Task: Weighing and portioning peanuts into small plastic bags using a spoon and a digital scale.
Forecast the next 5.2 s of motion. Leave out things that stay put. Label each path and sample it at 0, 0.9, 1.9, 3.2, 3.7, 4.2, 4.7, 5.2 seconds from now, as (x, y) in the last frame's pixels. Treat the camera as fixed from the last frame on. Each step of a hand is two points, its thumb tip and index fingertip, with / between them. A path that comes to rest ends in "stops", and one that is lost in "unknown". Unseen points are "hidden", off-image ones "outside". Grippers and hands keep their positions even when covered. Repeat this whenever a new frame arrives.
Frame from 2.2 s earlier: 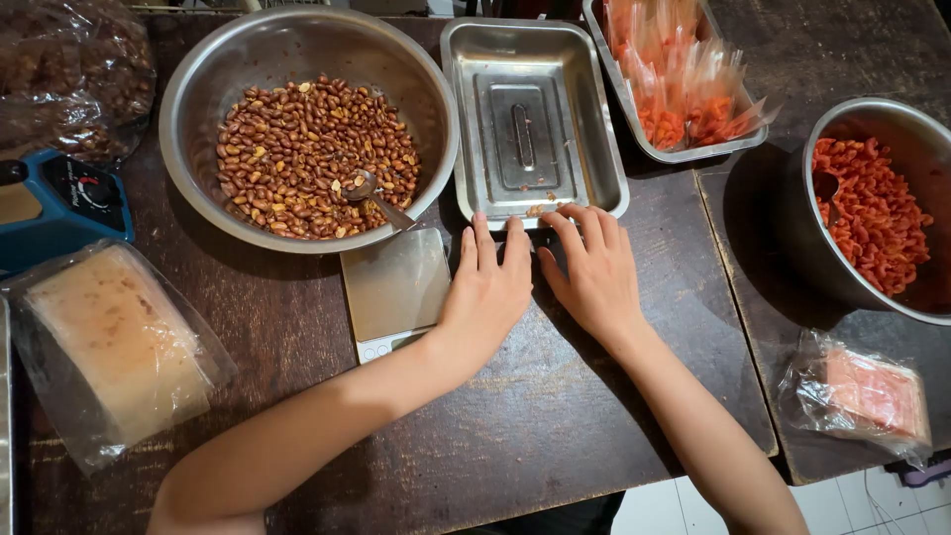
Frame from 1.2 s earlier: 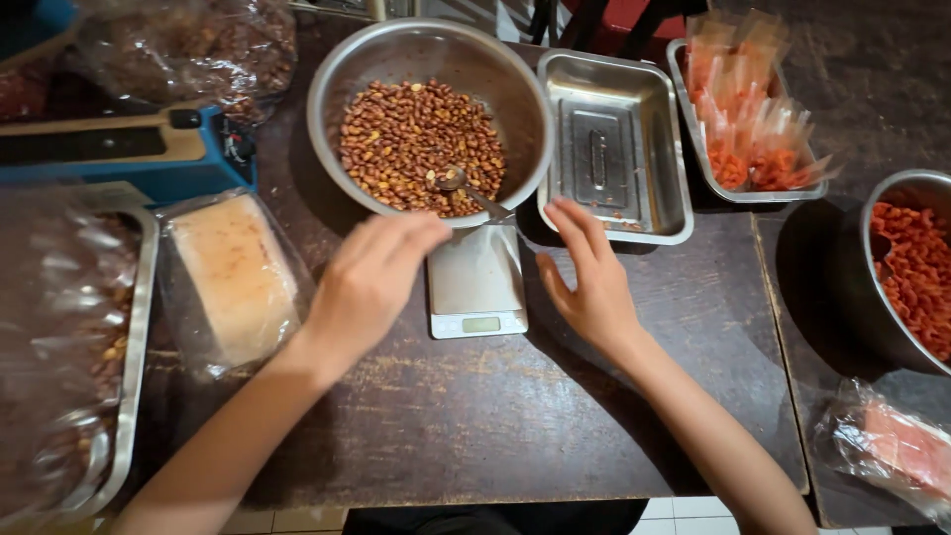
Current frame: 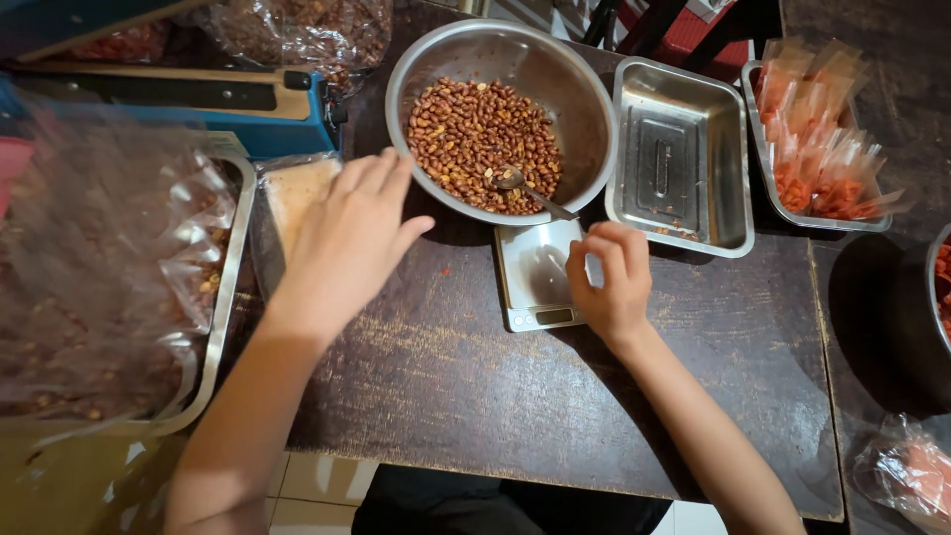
pack of clear plastic bags: (294, 201) (314, 226) (330, 237) (404, 257) (387, 249) (376, 246) stops
silver digital scale: (538, 275) (538, 275) (538, 275) (538, 275) (538, 275) (538, 275) (541, 272) (569, 321)
small clear plastic bag: hidden hidden hidden hidden (490, 282) (552, 279) (531, 291) (580, 279)
left hand: (426, 229)/(407, 164) (352, 258)/(363, 258) (398, 227)/(392, 236) (502, 345)/(498, 270) (470, 301)/(482, 258) (545, 304)/(547, 295) (525, 284)/(526, 286) (549, 283)/(556, 280)
right hand: (578, 241)/(580, 244) (539, 271)/(533, 287) (519, 287)/(516, 298) (487, 310)/(486, 307) (519, 281)/(499, 284) (581, 264)/(573, 252) (572, 289)/(558, 263) (608, 295)/(616, 296)

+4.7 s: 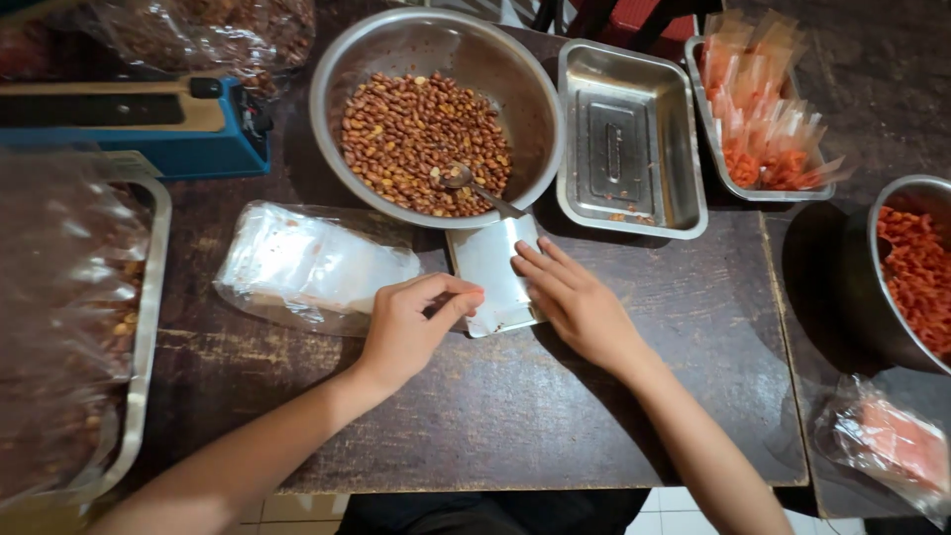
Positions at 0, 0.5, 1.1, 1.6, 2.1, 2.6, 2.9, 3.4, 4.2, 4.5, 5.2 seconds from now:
silver digital scale: (496, 276) (526, 326) stops
small clear plastic bag: (484, 300) (536, 281) (540, 264) (546, 267) (547, 273) (550, 276) (541, 269) (538, 262) (540, 271) (512, 283) (505, 280)
left hand: (478, 294)/(480, 295) (504, 289)/(510, 286) (532, 269)/(529, 273) (534, 268)/(529, 271) (539, 279)/(532, 276) (554, 309)/(552, 277) (525, 274)/(537, 238) (531, 258)/(536, 239) (532, 275)/(538, 266) (502, 294)/(505, 286) (494, 292)/(496, 283)
right hand: (529, 291)/(513, 266) (567, 294)/(575, 295) (617, 242)/(611, 223) (596, 267)/(590, 249) (570, 295)/(576, 275) (555, 303)/(550, 298) (569, 299)/(564, 294) (572, 308)/(563, 263) (585, 280)/(567, 267) (604, 261)/(594, 247) (522, 219)/(501, 179)

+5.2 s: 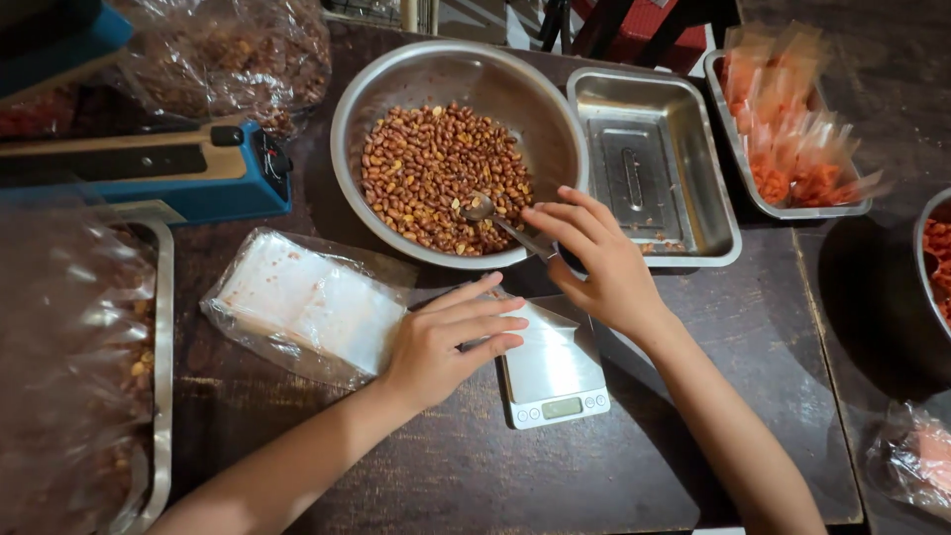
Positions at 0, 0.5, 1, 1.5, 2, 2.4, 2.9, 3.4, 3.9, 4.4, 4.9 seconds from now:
metal spoon: (501, 223) (494, 241) (521, 235) (549, 202) (538, 206) (539, 212) (537, 211) (537, 209) (524, 213) (525, 211) (632, 203)
small clear plastic bag: (535, 322) (533, 323) (530, 318) (529, 315) (525, 311) (524, 315) (524, 305) (525, 308) (518, 304) (549, 309) (576, 301)
left hand: (524, 336)/(525, 326) (515, 325)/(518, 314) (513, 324)/(514, 311) (513, 324)/(514, 310) (511, 326)/(513, 317) (507, 323)/(507, 313) (508, 315)/(508, 309) (504, 314)/(506, 307) (502, 309)/(504, 300) (533, 303)/(535, 295) (566, 295)/(569, 288)
right hand: (548, 255)/(526, 217) (518, 274)/(509, 255) (572, 229)/(564, 222) (591, 211)/(586, 203) (566, 227)/(564, 215) (573, 230)/(570, 219) (570, 228)/(570, 220) (577, 220)/(579, 214) (552, 231)/(550, 222) (597, 212)/(589, 202) (731, 216)/(720, 205)

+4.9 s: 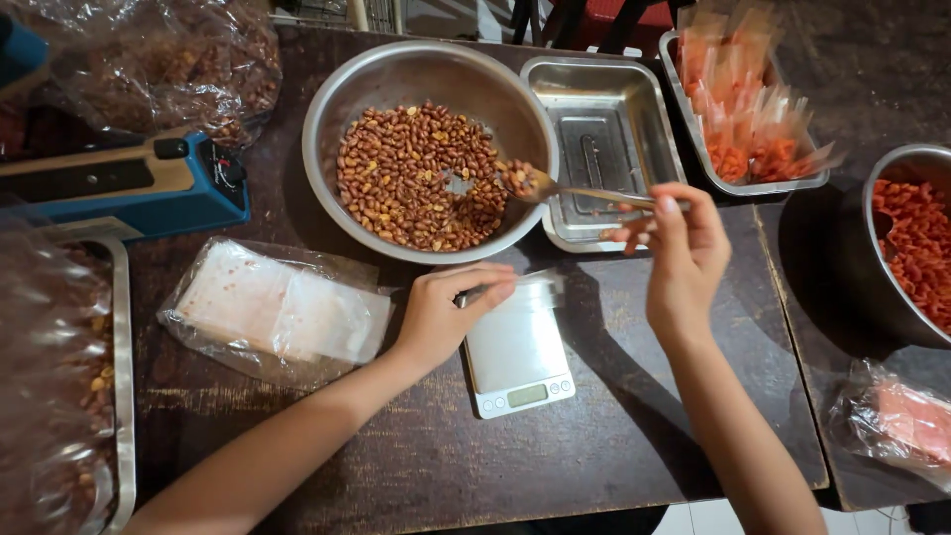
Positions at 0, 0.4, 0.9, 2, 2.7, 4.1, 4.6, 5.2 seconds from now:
silver digital scale: (519, 349) (519, 349) (519, 349) (519, 349) (519, 349) (508, 340) (510, 343) (528, 331)
metal spoon: (580, 192) (591, 217) (618, 223) (589, 272) (510, 186) (484, 190) stops
small clear plastic bag: (523, 291) (525, 298) (517, 284) (510, 281) (510, 288) (502, 293) (509, 296) (514, 296)
left hand: (513, 286)/(517, 279) (510, 298)/(512, 284) (499, 286)/(505, 274) (494, 277)/(500, 268) (494, 283)/(500, 279) (490, 277)/(495, 281) (493, 289)/(498, 286) (490, 285)/(497, 283)
right hand: (667, 199)/(658, 189) (679, 227)/(673, 223) (708, 226)/(697, 218) (714, 305)/(703, 294) (576, 174)/(578, 171) (487, 418)/(488, 409) (537, 335)/(529, 306) (558, 325)/(565, 300)

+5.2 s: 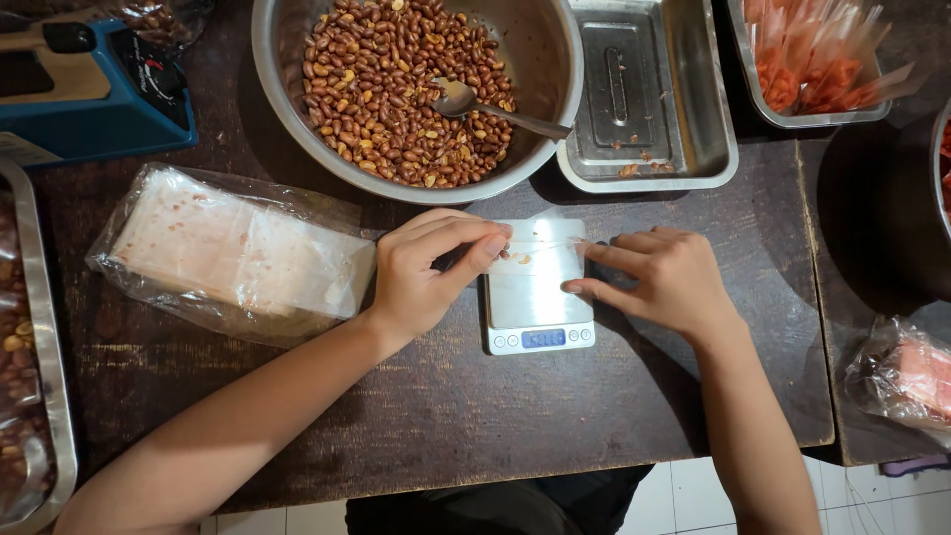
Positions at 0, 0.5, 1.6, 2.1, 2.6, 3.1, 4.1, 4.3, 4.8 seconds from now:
metal spoon: (495, 111) (495, 111) (482, 97) (467, 73) (493, 47) (646, 49) (700, 213) (703, 216) (666, 233)
small clear plastic bag: (526, 248) (537, 247) (530, 237) (532, 240) (533, 237) (534, 236) (545, 235) stops
left hand: (498, 235)/(506, 232) (516, 246)/(523, 235) stops
right hand: (572, 280)/(581, 251) (638, 211)/(632, 187) (540, 125)/(546, 111) (500, 86)/(497, 67) (592, 33)/(569, 4) (787, 46)/(768, 15) (829, 204)/(798, 184) (832, 205)/(800, 183) (800, 215)/(759, 202)

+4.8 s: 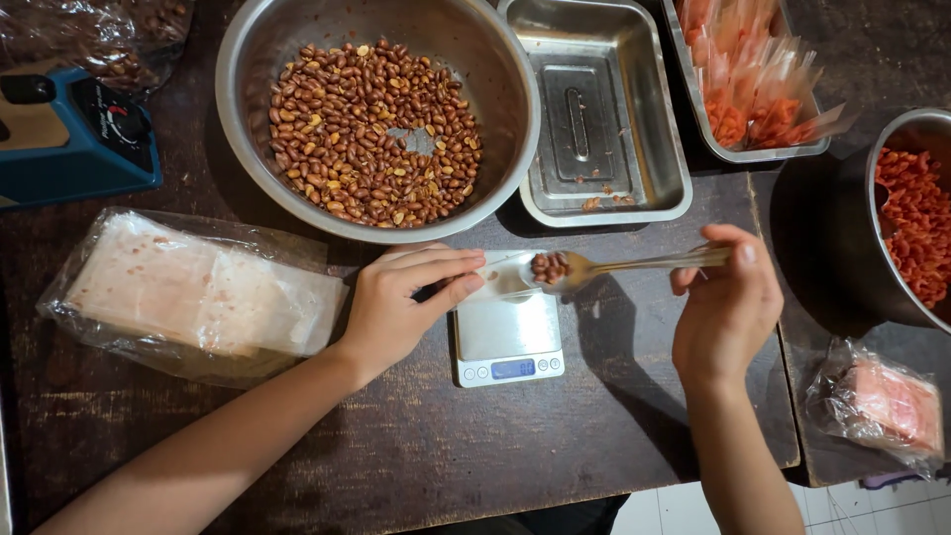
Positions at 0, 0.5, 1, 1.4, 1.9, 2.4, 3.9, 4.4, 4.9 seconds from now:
metal spoon: (624, 265) (612, 281) (657, 242) (664, 233) (656, 245) (569, 200) (434, 166) (537, 182) (662, 233)
small clear plastic bag: (504, 275) (509, 282) (519, 288) (500, 302) (502, 301) (498, 301) (488, 301) (492, 301) (499, 299)
left hand: (479, 280)/(485, 263) (482, 282)/(485, 263) (519, 314)/(518, 298) (459, 268)/(470, 253) (462, 267)/(472, 265) (469, 273)/(476, 275) (472, 286)/(476, 288) (472, 287)/(480, 286) (470, 280)/(478, 274)
right hand: (745, 248)/(709, 234) (752, 327)/(732, 304) (803, 264)/(770, 258) (803, 254)/(771, 247) (797, 253)/(761, 243) (686, 227)/(662, 211) (517, 150)/(494, 141) (655, 172)/(627, 163) (792, 216)/(747, 216)

